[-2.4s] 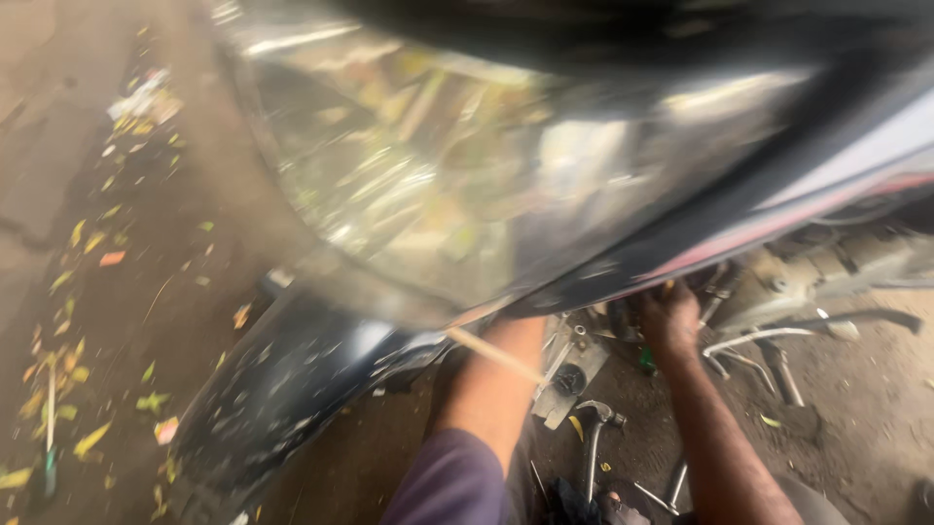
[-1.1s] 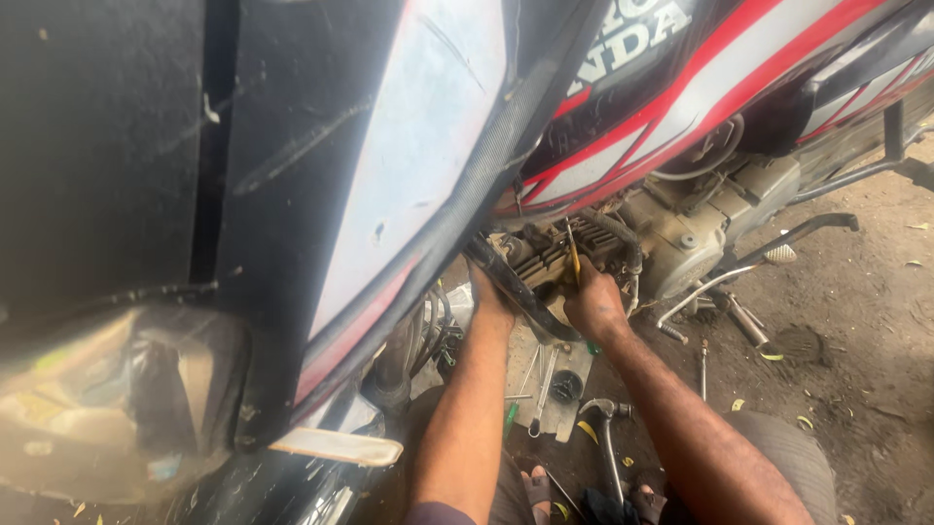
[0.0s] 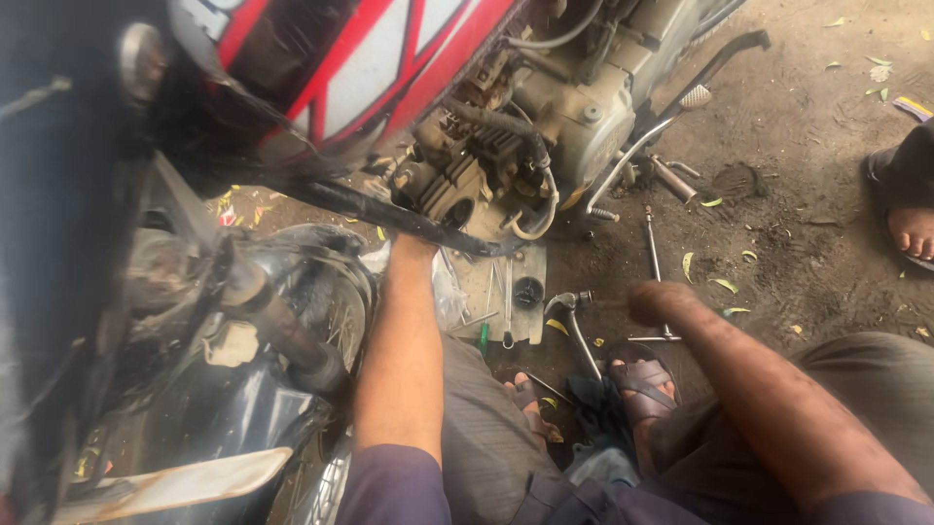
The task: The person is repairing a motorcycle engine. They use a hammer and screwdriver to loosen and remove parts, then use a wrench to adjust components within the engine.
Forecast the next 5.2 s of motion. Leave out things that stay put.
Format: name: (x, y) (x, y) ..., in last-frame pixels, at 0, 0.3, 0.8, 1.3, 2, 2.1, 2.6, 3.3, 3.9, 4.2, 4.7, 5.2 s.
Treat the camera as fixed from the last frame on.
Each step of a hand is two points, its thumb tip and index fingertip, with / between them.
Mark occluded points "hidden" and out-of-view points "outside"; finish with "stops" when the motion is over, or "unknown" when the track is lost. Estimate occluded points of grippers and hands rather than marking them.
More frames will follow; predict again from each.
metal cylinder head: (442, 197) (442, 197) (443, 184) (429, 179) (396, 213) (395, 217) (388, 221) (384, 215) (399, 256) (401, 263) (418, 286) (454, 314)
green-handled screwdriver: (597, 279) (619, 298) (591, 314) stops
left hand: (400, 182)/(422, 165) (393, 183)/(420, 163) (388, 184)/(428, 163) (350, 172)/(401, 140) (351, 206)/(385, 180) (344, 210)/(379, 182) (339, 214)/(383, 186) (338, 211)/(363, 182) (360, 271)/(381, 245) (368, 301)/(406, 260) (407, 319)/(441, 290) (426, 348)/(475, 328)
right hand: (633, 312)/(636, 315) (630, 303)/(634, 307) (473, 180)/(472, 133) (447, 188)/(448, 147) (422, 195)/(418, 173) (424, 193)/(421, 176) (409, 188)/(412, 183) (403, 175)/(406, 182) (407, 198)/(410, 225) (406, 201)/(412, 225) (398, 190)/(402, 211) (474, 150)/(486, 153)

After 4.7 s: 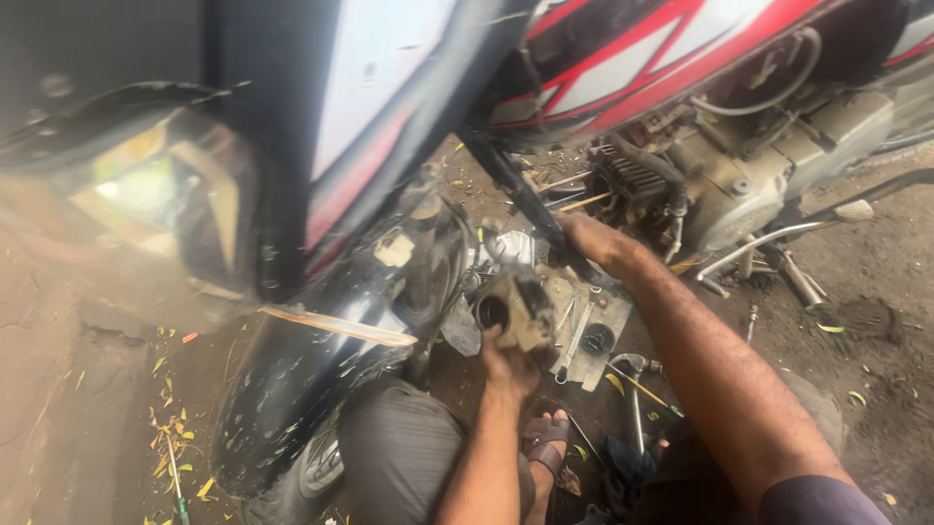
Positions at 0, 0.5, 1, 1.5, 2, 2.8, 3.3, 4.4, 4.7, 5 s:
metal cylinder head: (515, 305) (535, 343) (565, 368) (586, 402) (638, 402) (649, 370) (644, 370) (605, 420) (559, 390) (538, 347)
left hand: (499, 326)/(532, 317) (501, 360)/(550, 363) (525, 380)/(569, 380) (556, 407)/(587, 414) (595, 371)/(640, 395) (609, 346)/(646, 366) (604, 354)/(633, 363) (587, 416)/(579, 410) (553, 382)/(559, 398) (528, 340)/(552, 358)
right hand: (549, 213)/(538, 234) (647, 196)/(644, 207) (688, 253)/(688, 243) (637, 323)/(621, 341) (670, 324)/(664, 326) (692, 402)/(687, 342) (677, 402)/(686, 336) (743, 386)/(764, 324) (729, 386)/(743, 326) (720, 402)/(730, 338)

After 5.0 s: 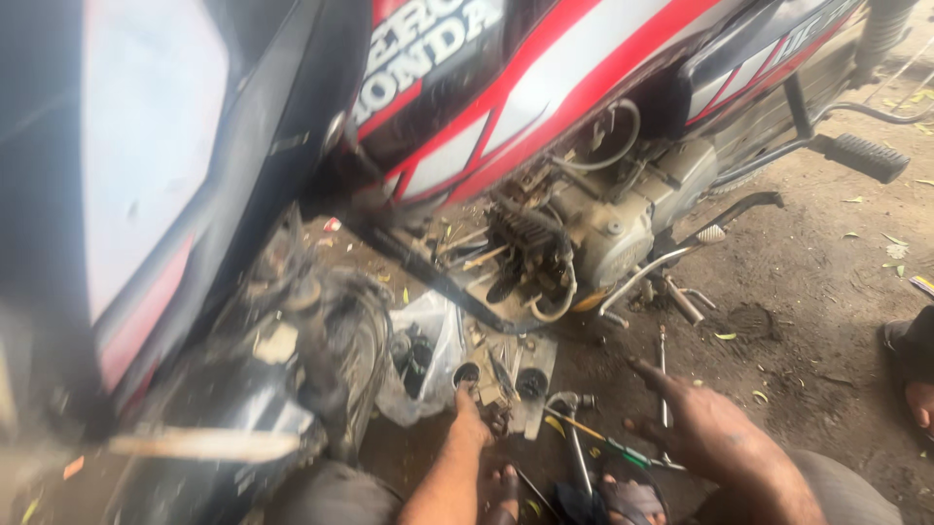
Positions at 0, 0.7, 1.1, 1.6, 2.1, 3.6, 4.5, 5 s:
black timing chain: (504, 284) (504, 284) (496, 281) (486, 278) (486, 279) (490, 287) stops
left hand: (471, 380)/(497, 394) (461, 338)/(467, 344) (442, 270)/(451, 274) (440, 248)/(444, 242) (411, 212)/(413, 206) (434, 240)/(435, 235) stops
right hand: (633, 426)/(635, 357) (590, 429)/(593, 369) (515, 309)/(536, 258) (515, 279)/(516, 241) (518, 278)/(517, 243) (518, 289)/(517, 256) (512, 284)/(514, 249) (508, 306)/(519, 255)

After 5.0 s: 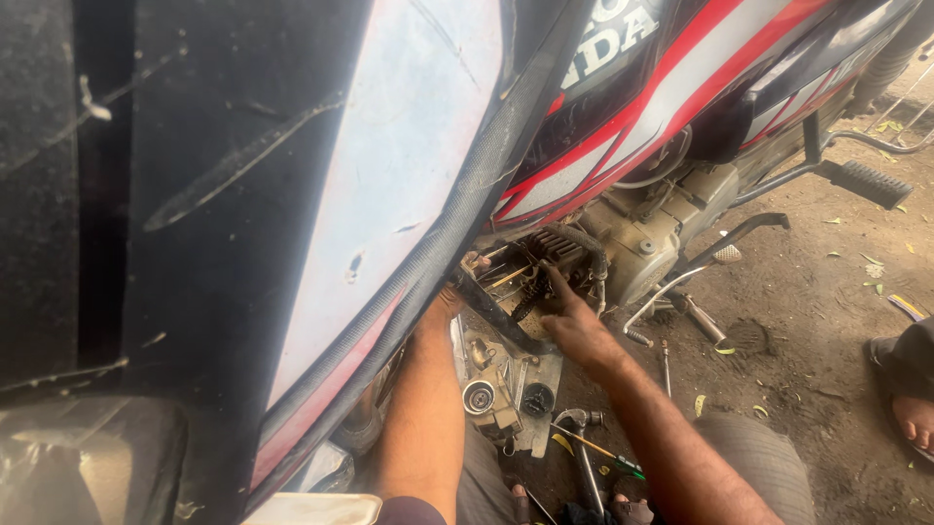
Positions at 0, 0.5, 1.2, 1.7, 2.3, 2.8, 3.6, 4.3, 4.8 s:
metal head gasket: hidden hidden (478, 260) (472, 268) (443, 280) (470, 346) (422, 346) hidden hidden
black timing chain: (527, 303) (528, 304) hidden hidden hidden hidden hidden (535, 284) (539, 280)
left hand: (451, 240)/(447, 233) (439, 222)/(436, 215) (483, 272)/(472, 249) (491, 257)/(474, 247) (451, 263)/(449, 256) (446, 332)/(470, 316) (411, 363)/(414, 353) (530, 299)/(512, 301) (529, 297)/(524, 286)
right hand: (547, 321)/(556, 267) (551, 332)/(552, 267) (534, 335)/(507, 286) (529, 339)/(497, 290) (535, 344)/(500, 286) (540, 333)/(522, 288) (548, 353)/(552, 327) (561, 308)/(557, 278) (539, 290)/(545, 282)

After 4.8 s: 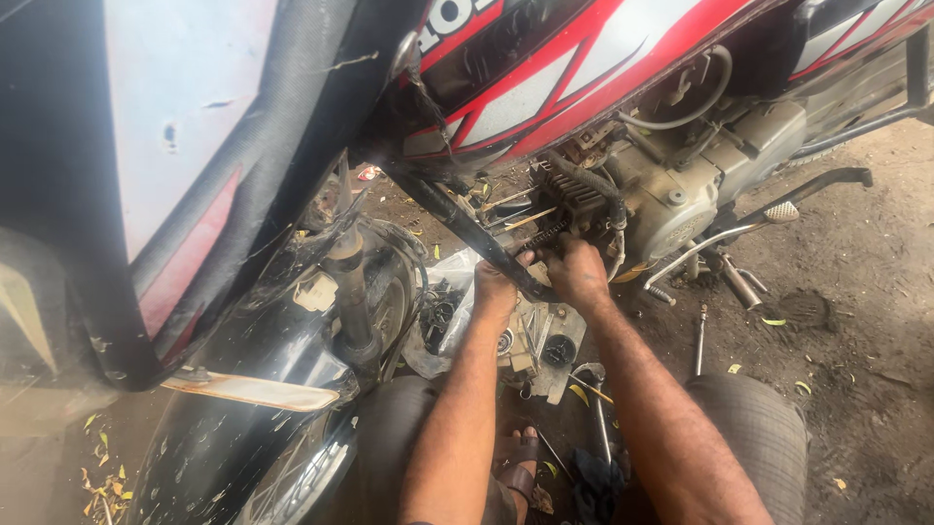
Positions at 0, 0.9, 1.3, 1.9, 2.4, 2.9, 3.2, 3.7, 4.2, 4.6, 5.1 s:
round cam sprocket: (527, 255) (515, 252) (485, 260) (493, 290) hidden hidden hidden hidden hidden hidden hidden
black timing chain: (543, 241) (542, 240) (522, 240) (551, 243) hidden hidden hidden hidden hidden hidden hidden
rubber hose with curved metal pipe: (617, 213) (617, 213) (617, 213) (617, 213) (617, 213) (608, 229) (624, 221) (646, 143) (646, 148) (637, 184) (627, 138)
left hand: (531, 256)/(529, 246) (522, 246)/(522, 241) (500, 258)/(504, 247) (484, 294)/(488, 291) (464, 311)/(467, 308) (496, 278)/(498, 272) (510, 286)/(514, 277) (511, 284)/(520, 273) stops
right hand: (541, 250)/(550, 243) (557, 243)/(558, 229) (531, 247)/(535, 232) (534, 250)/(538, 231) (598, 242)/(606, 229) (600, 264)/(616, 246) (656, 269)/(657, 239) (708, 140)/(698, 124) (688, 163)/(737, 118) (672, 215)/(701, 202) (686, 148)/(702, 155)

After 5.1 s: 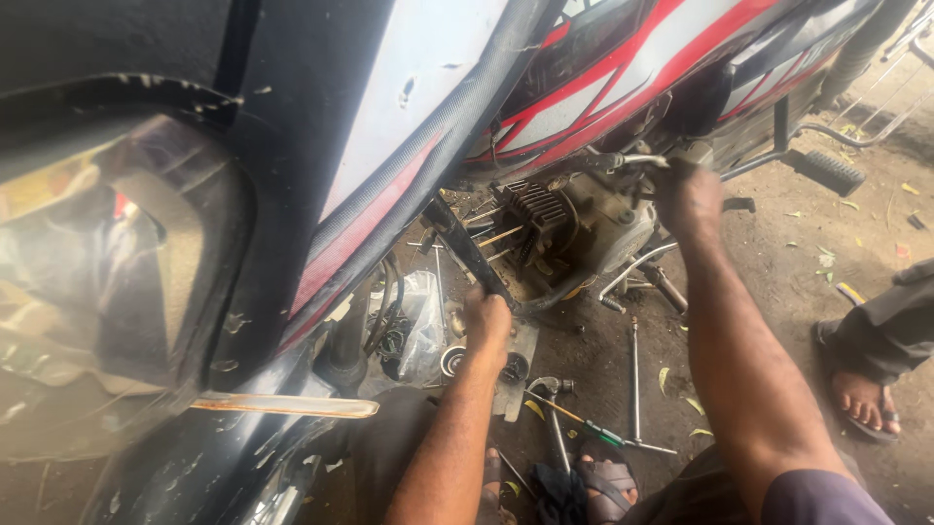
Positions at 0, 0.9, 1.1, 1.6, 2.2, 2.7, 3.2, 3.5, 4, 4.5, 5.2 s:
left hand: (494, 297)/(507, 293) (496, 290)/(510, 291) (495, 291)/(509, 289) (502, 292)/(514, 285) (504, 295)/(512, 282) (502, 294)/(508, 290) (500, 293)/(509, 289) (510, 288)/(509, 278) (518, 286)/(505, 286) (475, 288)/(465, 281) (460, 374)/(457, 374)
right hand: (650, 172)/(662, 179) (569, 252)/(579, 254) (576, 236)/(577, 236) (583, 198)/(584, 187) (612, 218)/(604, 219) (574, 246)/(571, 227) (643, 202)/(635, 184) (646, 229)/(659, 214) (615, 428)/(627, 415) (557, 472)/(557, 469) (558, 434)/(558, 430)

